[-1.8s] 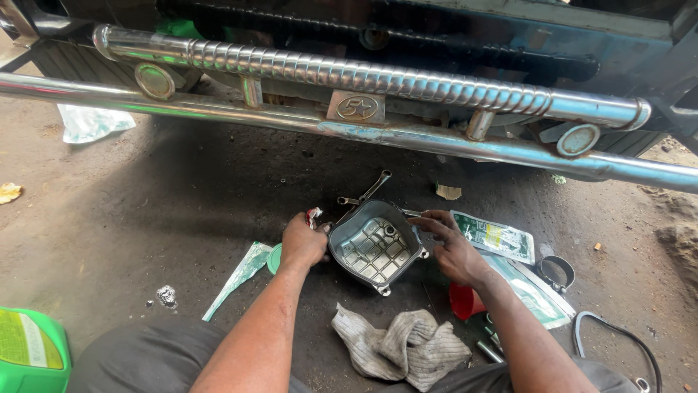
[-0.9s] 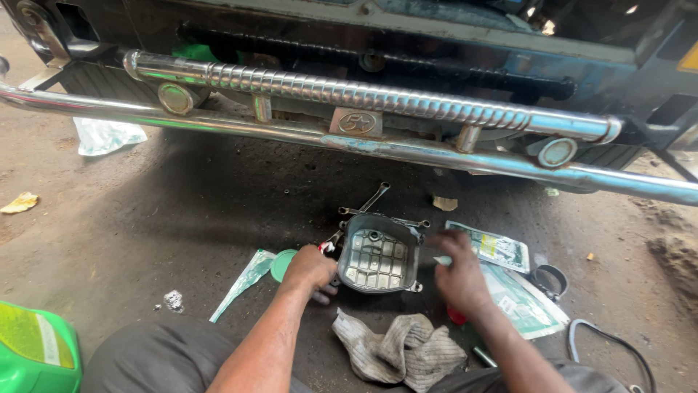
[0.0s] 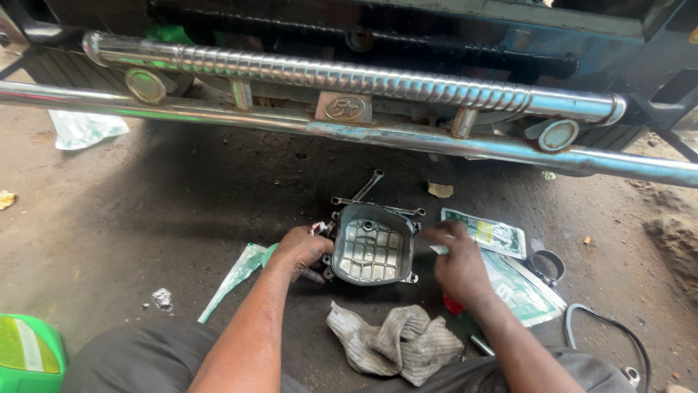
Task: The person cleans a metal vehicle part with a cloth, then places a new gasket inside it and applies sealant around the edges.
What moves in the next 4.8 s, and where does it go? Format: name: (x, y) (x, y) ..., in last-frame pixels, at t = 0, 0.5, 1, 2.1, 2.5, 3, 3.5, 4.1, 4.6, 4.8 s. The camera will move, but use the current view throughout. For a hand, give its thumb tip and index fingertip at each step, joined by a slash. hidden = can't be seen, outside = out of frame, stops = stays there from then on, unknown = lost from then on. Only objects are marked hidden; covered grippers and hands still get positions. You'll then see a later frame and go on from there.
red and white sealant tube: (318, 228) (318, 230) (318, 253) (337, 259) (334, 254) (303, 227) (314, 234) (323, 238) (308, 251) (325, 261)
left hand: (331, 251)/(328, 245) (330, 249)/(329, 244) (334, 271)/(335, 269) (354, 275)/(352, 267) (347, 274)/(342, 263) (319, 229)/(314, 237) (328, 240)/(320, 247) (334, 243)/(327, 246) (326, 256)/(323, 259) (343, 262)/(338, 260)
right hand: (448, 255)/(425, 232) (436, 220)/(399, 219) (425, 260)/(404, 219) (423, 252)/(408, 225) (437, 254)/(417, 207) (436, 255)/(408, 221) (441, 271)/(420, 228) (452, 254)/(410, 223) (442, 266)/(414, 223) (439, 262)/(418, 216)

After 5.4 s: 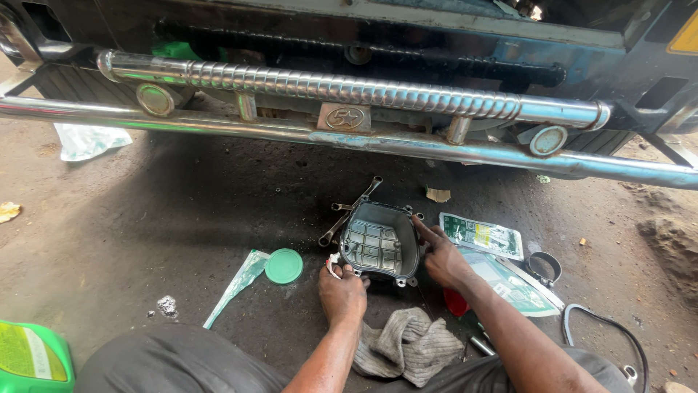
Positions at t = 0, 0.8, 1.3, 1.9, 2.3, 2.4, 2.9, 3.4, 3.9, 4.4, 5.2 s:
red and white sealant tube: (333, 263) (336, 265) (334, 263) (335, 262) (334, 264) (334, 263) (332, 263) (333, 263) (334, 263) (337, 264) (352, 273)
left hand: (349, 267)/(346, 265) (352, 265)/(352, 265) (350, 264)/(349, 265) (351, 265)/(349, 262) (350, 264)/(350, 264) (351, 265)/(350, 264) (350, 264)/(348, 267) (351, 265)/(350, 267) (350, 263)/(349, 266) (354, 266)/(353, 265) (368, 275)/(365, 274)
right hand: (434, 255)/(414, 215) (436, 253)/(417, 224) (442, 272)/(419, 239) (428, 281)/(420, 234) (423, 282)/(421, 234) (427, 284)/(423, 233) (440, 266)/(423, 234) (449, 295)/(422, 247) (459, 265)/(419, 250) (438, 294)/(427, 255) (444, 298)/(433, 253)

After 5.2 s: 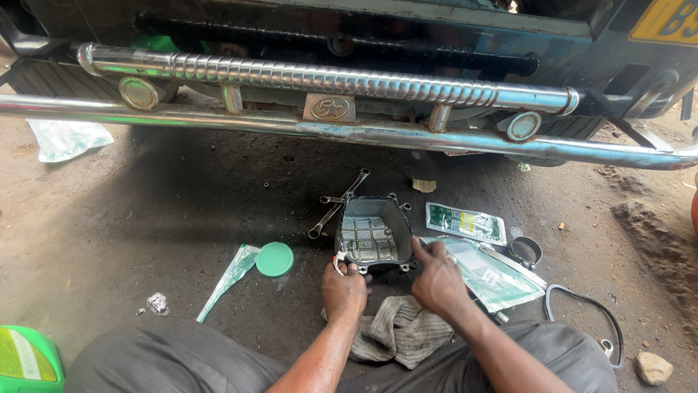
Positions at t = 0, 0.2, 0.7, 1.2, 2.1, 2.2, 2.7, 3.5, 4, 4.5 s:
metal engine cover: (373, 234) (372, 231) (370, 218) (370, 218) (370, 218) (370, 218) (367, 236) stops
red and white sealant tube: (339, 262) (328, 259) (388, 235) (392, 236) (393, 241) (389, 236) (310, 244) (304, 238) stops
left hand: (355, 264)/(352, 263) (351, 263)/(333, 263) (380, 235)/(385, 230) (394, 235)/(396, 238) (391, 238)/(397, 247) (381, 230)/(391, 237) (324, 251)/(320, 248) (314, 246)/(317, 240) stops
right hand: (428, 282)/(417, 240) (418, 288)/(408, 255) (403, 229)/(399, 204) (407, 236)/(405, 204) (402, 247)/(391, 232) (399, 247)/(389, 230) (367, 243)/(346, 212) (383, 269)/(343, 256) (392, 260)/(352, 256) (417, 269)/(372, 265)

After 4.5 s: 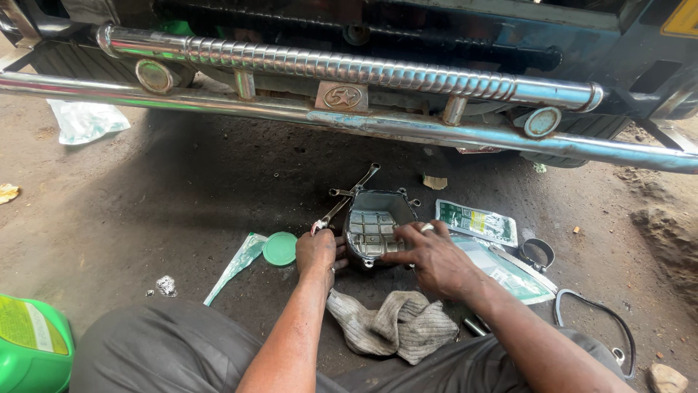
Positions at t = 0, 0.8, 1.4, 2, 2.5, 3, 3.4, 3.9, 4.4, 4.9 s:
red and white sealant tube: (317, 227) (320, 226) (319, 226) (320, 226) (321, 227) (320, 225) (318, 225) (298, 228) (316, 240) (316, 240)
grey ribbed cloth: (394, 325) (394, 325) (394, 325) (394, 325) (394, 325) (394, 325) (394, 325) (394, 325) (397, 206) (304, 216)
left hand: (329, 235)/(330, 232) (331, 236)/(332, 232) (331, 235)/(333, 231) (332, 236)/(333, 231) (333, 237)/(335, 232) (331, 235)/(334, 234) (330, 236)/(335, 235) (318, 233)/(288, 234) (409, 204)/(406, 181) (273, 169)/(292, 179)
right hand: (428, 265)/(382, 259) (429, 265)/(399, 247) (434, 300)/(407, 249) (434, 302)/(424, 249) (434, 283)/(429, 237) (398, 222)/(416, 200) (355, 215)/(361, 185) (406, 341)/(394, 296) (459, 192)/(402, 201) (376, 358)/(338, 319)

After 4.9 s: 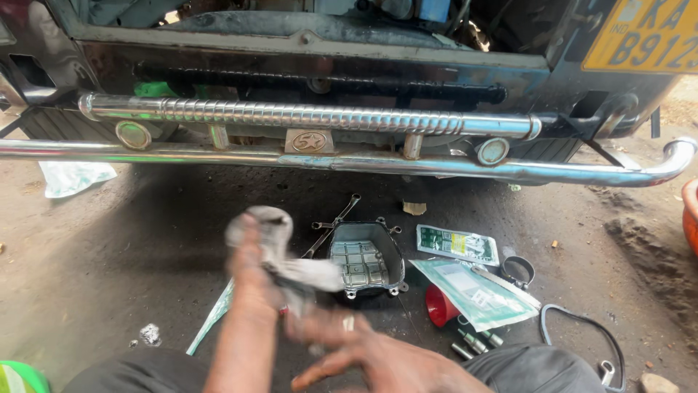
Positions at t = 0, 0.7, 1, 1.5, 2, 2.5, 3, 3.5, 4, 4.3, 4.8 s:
metal engine cover: (366, 259) (364, 256) (382, 251) (429, 221) (442, 226) stops
grey ribbed cloth: (281, 257) (322, 285) (324, 277) (391, 245) (412, 233) (359, 270) (412, 330) (408, 327) (430, 312) (430, 312) (404, 311)
brown plastic measuring cup: hidden hidden hidden hidden hidden hidden hidden hidden (234, 293) (361, 280) (330, 264)
left hand: (247, 215)/(268, 222) (294, 240)/(320, 246) (294, 232)/(328, 235) (362, 212)/(392, 211) (412, 220)/(417, 211) (328, 264)/(320, 249) (238, 317)/(198, 281) (220, 334)/(166, 286) (282, 299)/(236, 185) (373, 318)/(384, 213) (355, 299)/(331, 221)
right hand: outside/(314, 357) (419, 226)/(389, 242) (419, 235)/(399, 233) (466, 213)/(453, 206) (410, 220)/(445, 189) (355, 263)/(354, 233) (373, 323)/(368, 272) (391, 297)/(382, 294) (373, 305)/(377, 230) (339, 304)/(357, 233) (390, 301)/(383, 277)

